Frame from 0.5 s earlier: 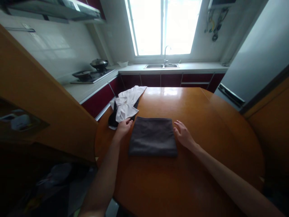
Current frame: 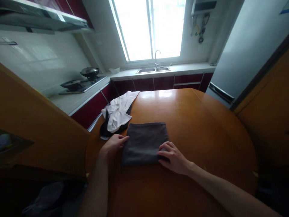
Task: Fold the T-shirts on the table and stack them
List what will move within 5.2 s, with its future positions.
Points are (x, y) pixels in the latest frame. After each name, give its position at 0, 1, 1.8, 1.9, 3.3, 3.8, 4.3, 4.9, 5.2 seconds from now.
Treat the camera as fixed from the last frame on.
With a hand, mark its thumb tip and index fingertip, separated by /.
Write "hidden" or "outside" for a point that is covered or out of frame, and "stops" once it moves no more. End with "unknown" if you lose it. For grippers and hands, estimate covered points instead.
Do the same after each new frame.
folded dark gray T-shirt: (146, 143) (150, 143) (151, 142) (156, 141) (208, 110) (214, 109) (213, 108) (214, 111) (214, 111)
left hand: (132, 139)/(128, 142) (134, 139)/(128, 141) (136, 140)/(131, 141) (141, 139)/(136, 140) (198, 107)/(195, 110) (200, 104)/(198, 99) (197, 101)/(196, 98) (162, 116)/(164, 112) (158, 123)/(158, 117)
right hand: (160, 161)/(157, 156) (171, 140)/(169, 140) (170, 136)/(172, 138) (174, 134)/(176, 135) (213, 101)/(217, 98) (210, 106)/(211, 103) (223, 109)/(227, 107) (182, 116)/(184, 111) (170, 121)/(173, 116)

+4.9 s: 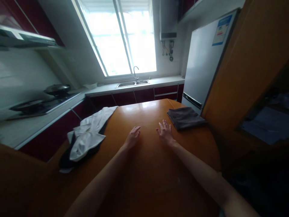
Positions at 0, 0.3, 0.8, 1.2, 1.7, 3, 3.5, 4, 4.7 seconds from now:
white T-shirt: (90, 130) (90, 130) (90, 130) (90, 130) (90, 130) (94, 127) (108, 122) (110, 125) (115, 126)
left hand: (139, 131)/(141, 126) (135, 139)/(135, 133) (137, 143)/(136, 137) (137, 144)/(136, 137) (138, 144)/(137, 138) (81, 139)/(85, 129) (128, 142)/(135, 136) (135, 142)/(140, 137) (116, 141)/(119, 133)
right hand: (157, 128)/(160, 123) (147, 136)/(150, 130) (147, 141)/(149, 134) (148, 142)/(150, 135) unknown

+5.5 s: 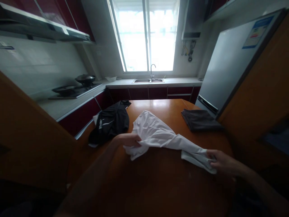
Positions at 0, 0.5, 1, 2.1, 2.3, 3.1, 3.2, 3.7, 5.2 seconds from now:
white T-shirt: (156, 134) (154, 112) (144, 115) (151, 117) (153, 120) (153, 130) (154, 135) (155, 170) (155, 170)
black garment with white stripe: (112, 122) (112, 122) (108, 118) (103, 124) stops
left hand: (139, 148)/(138, 149) (132, 105)/(132, 108) (118, 128)/(118, 124) (130, 127)/(133, 126) (124, 128)/(128, 126) (136, 157)/(139, 149) (134, 165)/(138, 156) (125, 182)/(130, 173) (130, 127)/(130, 126)
right hand: (213, 165)/(212, 163) (181, 84)/(182, 79) (161, 129)/(159, 125) (171, 108)/(171, 105) (176, 113)/(174, 109) (177, 148)/(176, 150) (180, 156)/(179, 161) (190, 178)/(186, 178) (148, 137)/(148, 134)

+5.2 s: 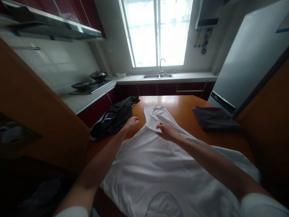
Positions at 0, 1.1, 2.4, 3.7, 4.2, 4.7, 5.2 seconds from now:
white T-shirt: (163, 166) (166, 137) (163, 129) (179, 132) (179, 132) (179, 132) (166, 145)
left hand: (140, 122)/(140, 121) (141, 101)/(142, 100) (151, 104)/(149, 100) (203, 115)/(202, 114) (172, 124)/(173, 124) (122, 147)/(126, 144) (112, 137)/(111, 140)
right hand: (158, 133)/(158, 130) (193, 103)/(191, 102) (179, 103)/(179, 100) (219, 122)/(221, 119) (197, 107)/(200, 104) (192, 122)/(190, 117) (209, 161)/(205, 153)

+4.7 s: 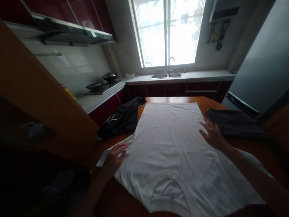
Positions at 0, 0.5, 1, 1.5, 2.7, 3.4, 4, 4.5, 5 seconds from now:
white T-shirt: (172, 151) (171, 150) (170, 152) (170, 152) (170, 152) (167, 150) (174, 162) stops
left hand: (125, 151)/(129, 147) (116, 139)/(115, 142) (141, 159)/(145, 153) (136, 143)/(139, 137) (153, 184)/(161, 173) (156, 195)/(166, 182) (154, 214)/(162, 210) outside (149, 122)/(150, 119)
right hand: (201, 129)/(200, 122) (221, 179)/(217, 168) (219, 186)/(208, 176) (220, 182)/(218, 167) (238, 165)/(235, 153) (242, 146)/(242, 145) (239, 186)/(229, 176) outside/(224, 200) (194, 127)/(194, 121)

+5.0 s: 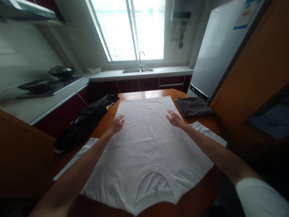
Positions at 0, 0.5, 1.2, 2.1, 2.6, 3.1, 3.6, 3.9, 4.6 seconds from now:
white T-shirt: (147, 146) (145, 133) (153, 139) (153, 139) (153, 139) (153, 139) (153, 139) (158, 138) (157, 139)
right hand: (167, 115)/(167, 110) (163, 100)/(165, 97) (161, 98)/(163, 95) (164, 170)/(160, 156) (166, 168)/(162, 157) (166, 167)/(162, 157) (115, 152)/(112, 143) (109, 152)/(107, 144) (109, 152)/(108, 144)

